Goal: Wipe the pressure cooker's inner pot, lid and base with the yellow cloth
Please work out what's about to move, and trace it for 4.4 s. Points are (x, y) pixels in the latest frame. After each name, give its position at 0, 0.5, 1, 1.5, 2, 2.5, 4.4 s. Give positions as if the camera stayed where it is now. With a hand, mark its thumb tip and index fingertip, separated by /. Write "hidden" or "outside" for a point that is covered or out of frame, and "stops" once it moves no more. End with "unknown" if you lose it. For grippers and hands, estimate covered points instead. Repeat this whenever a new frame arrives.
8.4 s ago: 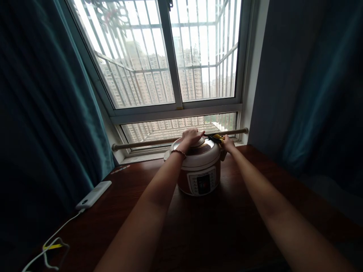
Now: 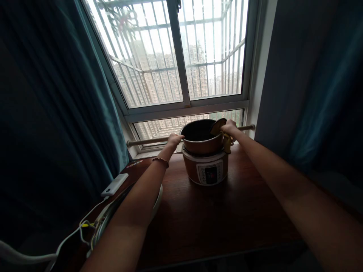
black-lined inner pot: (202, 137) (203, 121) (230, 224) (221, 210) (215, 192) (214, 209) (212, 209)
yellow and grey cloth: hidden (240, 109) (276, 220) (256, 207) (243, 188) (245, 202) hidden
left hand: (185, 137)/(180, 139) (170, 115)/(167, 121) (194, 221)/(188, 232) (193, 209)/(188, 218) (192, 193)/(189, 199) (191, 213)/(187, 222) (213, 251)/(212, 229)

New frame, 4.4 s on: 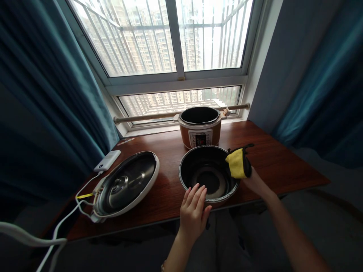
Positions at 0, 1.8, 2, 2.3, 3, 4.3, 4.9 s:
yellow and grey cloth: hidden (229, 170) (227, 159) (214, 152) (226, 170) (223, 196) (195, 197)
left hand: (208, 206)/(208, 190) (206, 207)/(207, 193) (206, 206)/(207, 195) (206, 205)/(207, 197) (205, 202)/(207, 193) (217, 206)/(221, 192) (220, 201)/(218, 200)

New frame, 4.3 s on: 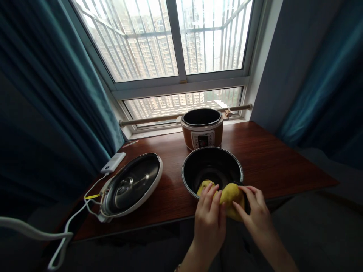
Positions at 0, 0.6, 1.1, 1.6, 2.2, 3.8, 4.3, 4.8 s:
yellow and grey cloth: (226, 197) (198, 197) (192, 176) (204, 159) hidden (193, 163) (186, 184) (209, 209)
left hand: (220, 207)/(224, 192) (223, 202)/(221, 201) (192, 183)/(194, 188) (195, 155)/(201, 154) unknown
right hand: (238, 200)/(240, 188) (240, 205)/(232, 201) (235, 195)/(229, 196) (237, 195)/(230, 195) (239, 195)/(232, 194) stops

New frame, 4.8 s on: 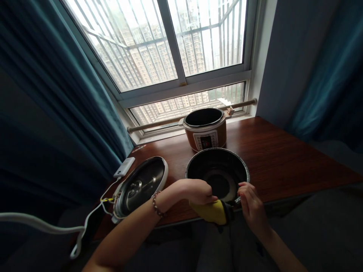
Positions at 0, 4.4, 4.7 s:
yellow and grey cloth: (212, 211) (222, 185) (225, 188)
left hand: (217, 200)/(207, 204) (199, 170)/(198, 161) (230, 188)/(233, 185)
right hand: (242, 196)/(237, 197) (228, 207)/(222, 202) (224, 206)/(220, 204)

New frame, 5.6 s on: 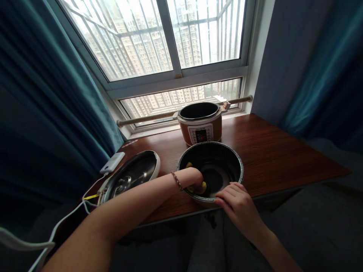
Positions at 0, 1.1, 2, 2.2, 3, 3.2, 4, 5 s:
yellow and grey cloth: hidden (185, 163) (206, 192) (219, 198) (219, 159) (207, 154) (220, 191) (212, 168)
right hand: (218, 198)/(216, 200) (218, 198)/(217, 201) (208, 184)/(208, 183) (201, 191)/(209, 193) (220, 156)/(220, 158) (210, 153)/(210, 157) (214, 201)/(212, 201) (225, 177)/(218, 173)

